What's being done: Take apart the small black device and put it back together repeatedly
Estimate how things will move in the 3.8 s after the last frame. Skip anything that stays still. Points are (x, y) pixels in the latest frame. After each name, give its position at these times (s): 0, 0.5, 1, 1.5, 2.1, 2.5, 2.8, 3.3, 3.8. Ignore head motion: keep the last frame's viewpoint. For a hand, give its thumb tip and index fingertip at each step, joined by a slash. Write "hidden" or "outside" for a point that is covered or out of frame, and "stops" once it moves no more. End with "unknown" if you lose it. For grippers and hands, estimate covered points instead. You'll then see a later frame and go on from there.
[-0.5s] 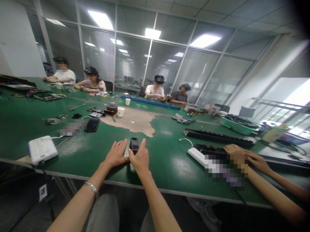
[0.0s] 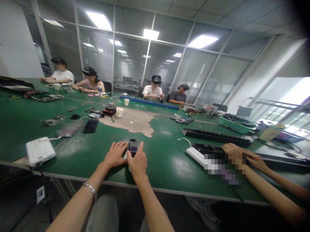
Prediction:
black plastic device cover: (133, 147) (146, 144) (145, 148) (145, 148) (135, 143) (133, 147) stops
right hand: (131, 151)/(144, 142) (144, 146)/(157, 140) (143, 152)/(156, 144) (144, 151)/(155, 143) (134, 144)/(148, 136) (132, 152)/(145, 142) stops

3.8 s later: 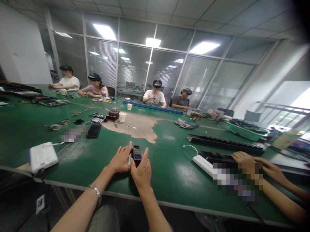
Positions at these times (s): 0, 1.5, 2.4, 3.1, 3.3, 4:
black plastic device cover: (137, 154) (148, 157) (137, 152) (137, 154) (137, 154) (149, 153)
left hand: (131, 163)/(132, 142) (137, 168)/(133, 145) (135, 166)/(134, 150) (132, 167)/(133, 149) (132, 165)/(133, 150) (137, 168)/(135, 151)
right hand: (134, 159)/(149, 149) (146, 161)/(158, 151) (136, 154)/(150, 142) (136, 158)/(148, 147) (136, 159)/(148, 148) (149, 154)/(162, 147)

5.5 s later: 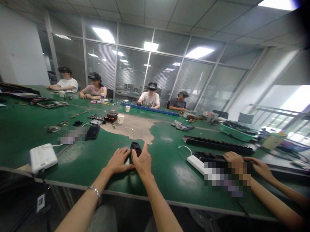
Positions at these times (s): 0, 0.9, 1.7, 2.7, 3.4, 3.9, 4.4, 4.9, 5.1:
black plastic device cover: (136, 150) (134, 154) hidden (145, 150) (135, 156) (135, 154) (137, 151) (146, 156) (146, 157)
right hand: (136, 150)/(148, 142) (132, 159)/(145, 148) unknown

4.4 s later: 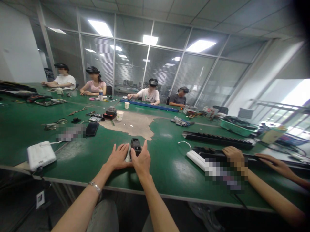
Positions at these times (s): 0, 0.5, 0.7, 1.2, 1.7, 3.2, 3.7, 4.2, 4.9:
black plastic device cover: (136, 147) (146, 152) (146, 153) (146, 153) (137, 147) (136, 148) (146, 154) (145, 155) (138, 150)
left hand: (133, 163)/(131, 145) (136, 162)/(132, 145) (137, 163)/(132, 145) (136, 165)/(132, 148) (135, 165)/(130, 147) (132, 168)/(130, 143) (134, 169)/(131, 148) stops
right hand: (135, 149)/(148, 141) (145, 155)/(156, 148) (144, 156)/(155, 148) (144, 155)/(155, 148) (136, 148)/(147, 140) (136, 150)/(149, 142) (145, 156)/(157, 147) (144, 158)/(155, 149) (136, 151)/(148, 143)

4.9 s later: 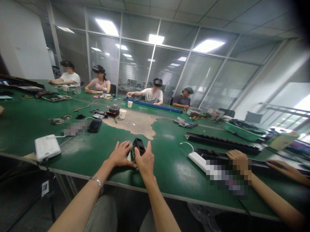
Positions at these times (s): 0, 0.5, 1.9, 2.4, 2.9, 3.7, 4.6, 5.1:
black plastic device cover: (139, 147) (135, 151) (146, 145) (149, 153) (148, 153) (138, 147) (135, 150) (135, 149)
left hand: (134, 167)/(133, 146) (130, 160)/(132, 141) (135, 166)/(131, 140) (136, 166)/(133, 144) (136, 166)/(133, 144) (134, 163)/(130, 139) stops
right hand: (138, 148)/(150, 141) (133, 154)/(146, 145) (145, 147)/(158, 139) (147, 155)/(159, 147) (146, 157)/(158, 148) (136, 149)/(147, 140) (134, 153)/(144, 144) (134, 152)/(146, 143)

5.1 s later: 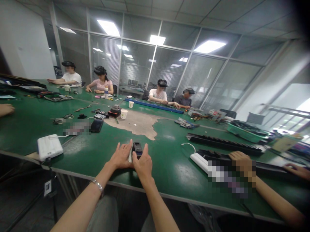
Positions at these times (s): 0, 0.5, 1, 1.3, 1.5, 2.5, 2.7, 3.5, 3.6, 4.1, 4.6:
black plastic device cover: (137, 150) (151, 149) (150, 153) (150, 153) (150, 149) (137, 150) (137, 150) (139, 146) (143, 143) (150, 152) (151, 152)
right hand: (136, 152)/(148, 144) (150, 151)/(161, 144) (148, 155)/(161, 148) (148, 156)/(159, 148) (149, 151)/(160, 144) (137, 153)/(148, 143) (136, 154)/(148, 144) (139, 147)/(151, 138) (143, 145)/(154, 136) (149, 154)/(160, 147) (149, 156)/(158, 148)

